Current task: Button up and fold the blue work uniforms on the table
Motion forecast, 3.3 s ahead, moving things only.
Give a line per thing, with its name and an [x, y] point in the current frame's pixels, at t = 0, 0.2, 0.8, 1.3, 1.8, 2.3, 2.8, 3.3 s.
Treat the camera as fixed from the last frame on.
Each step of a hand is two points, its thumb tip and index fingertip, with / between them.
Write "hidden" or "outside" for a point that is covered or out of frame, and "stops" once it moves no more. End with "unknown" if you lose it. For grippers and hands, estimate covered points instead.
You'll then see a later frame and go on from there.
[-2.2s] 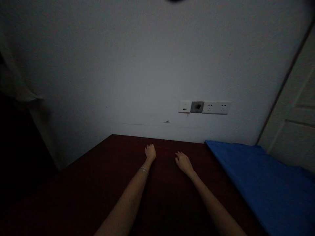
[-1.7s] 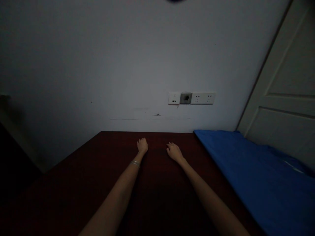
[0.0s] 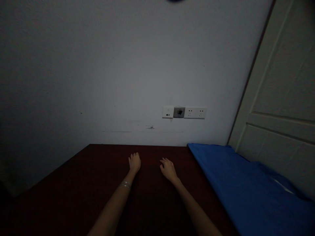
light blue work shirt with neon stripe: [246, 187] [246, 187] [246, 187] [281, 204] [280, 204] [248, 198] [192, 192] [141, 187]
dark blue work uniform: hidden hidden hidden outside outside outside [253, 222] [184, 192]
left hand: [137, 158]/[138, 155] [138, 158]/[138, 156] [178, 150]/[177, 150] [199, 155]/[198, 155] [199, 155]/[198, 154] [184, 154]/[184, 155] [146, 156]/[145, 157] [99, 169]/[97, 172]
right hand: [162, 165]/[160, 161] [166, 163]/[163, 157] [228, 213]/[216, 189] [243, 220]/[221, 197] [241, 226]/[224, 204] [225, 222]/[212, 203] [174, 217]/[166, 202] [137, 217]/[127, 206]

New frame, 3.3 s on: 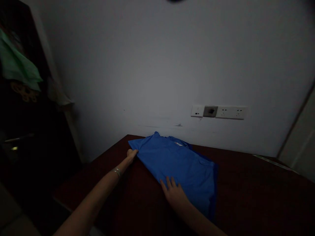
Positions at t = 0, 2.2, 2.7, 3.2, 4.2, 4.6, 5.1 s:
light blue work shirt with neon stripe: [176, 165] [143, 160] [142, 159] [142, 158] [131, 153] [125, 175] [129, 184]
dark blue work uniform: [215, 184] [111, 149] stops
left hand: [138, 152]/[137, 153] [112, 136]/[113, 140] [117, 133]/[116, 134] [119, 138]/[119, 137] [89, 139]/[92, 138] [62, 167]/[68, 164] [94, 156]/[91, 155]

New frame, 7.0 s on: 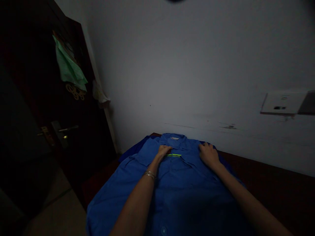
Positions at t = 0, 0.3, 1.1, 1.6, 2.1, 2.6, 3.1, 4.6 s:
left hand: [171, 148]/[171, 151] [169, 149]/[171, 152] [173, 152]/[173, 153] [158, 159]/[158, 152] [143, 139]/[139, 138] [155, 134]/[154, 131] [173, 152]/[173, 153] [171, 151]/[172, 152]
right hand: [202, 151]/[200, 148] [177, 151]/[175, 152] [176, 156]/[175, 154] [185, 162]/[186, 156] unknown

